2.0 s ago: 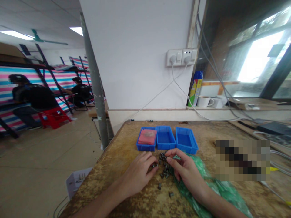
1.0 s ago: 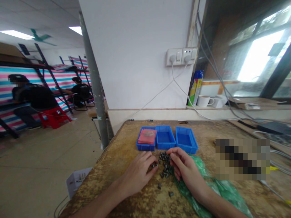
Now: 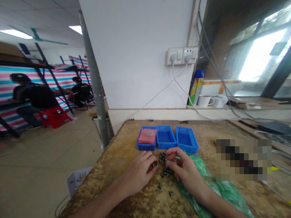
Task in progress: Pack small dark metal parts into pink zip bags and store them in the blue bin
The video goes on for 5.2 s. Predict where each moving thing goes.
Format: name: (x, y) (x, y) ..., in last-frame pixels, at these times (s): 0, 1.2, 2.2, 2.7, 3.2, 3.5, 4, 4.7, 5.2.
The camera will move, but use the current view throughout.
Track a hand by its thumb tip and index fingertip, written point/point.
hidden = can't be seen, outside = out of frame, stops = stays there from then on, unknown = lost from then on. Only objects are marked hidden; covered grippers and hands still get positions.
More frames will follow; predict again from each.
right hand: (165, 160)/(166, 155) (169, 153)/(166, 159) (169, 155)/(167, 156) (165, 159)/(166, 158) (165, 160)/(165, 158) (166, 157)/(166, 158) (168, 155)/(165, 158) stops

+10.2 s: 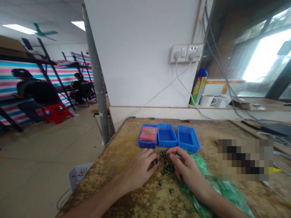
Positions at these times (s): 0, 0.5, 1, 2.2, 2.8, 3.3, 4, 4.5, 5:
left hand: (158, 164)/(158, 164) (159, 164)/(158, 164) (158, 164)/(158, 164) (158, 164)/(158, 164) (158, 164)/(158, 164) (157, 163)/(158, 163) (158, 164)/(159, 163) (157, 163)/(159, 163) (151, 151)/(154, 142)
right hand: (169, 153)/(167, 155) (170, 152)/(167, 155) (171, 151)/(168, 154) (171, 151)/(171, 157) (171, 153)/(169, 148) (173, 156)/(169, 145) (172, 156)/(169, 138) (171, 157)/(167, 143) (173, 157)/(166, 143)

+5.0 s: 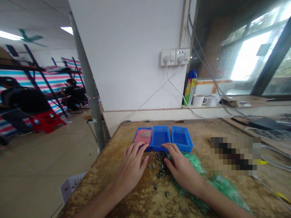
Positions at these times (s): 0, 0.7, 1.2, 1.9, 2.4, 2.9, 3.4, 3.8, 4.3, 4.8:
left hand: (146, 155)/(149, 146) (145, 154)/(149, 147) (157, 172)/(159, 162) stops
right hand: (168, 159)/(161, 146) (168, 152)/(161, 145) (165, 162)/(162, 164) (167, 162)/(164, 165) (164, 153)/(167, 159) (166, 153)/(166, 156) (165, 155)/(160, 152) (160, 162)/(161, 160) (157, 167)/(163, 164) (161, 160)/(162, 158)

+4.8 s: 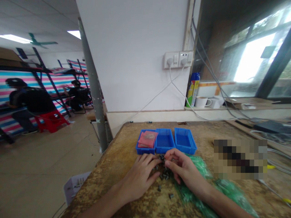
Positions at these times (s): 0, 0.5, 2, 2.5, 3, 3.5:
right hand: (165, 161)/(166, 160) (169, 155)/(165, 158) (163, 165)/(167, 163) (164, 162)/(165, 160) (167, 157)/(165, 159) (168, 154)/(164, 158)

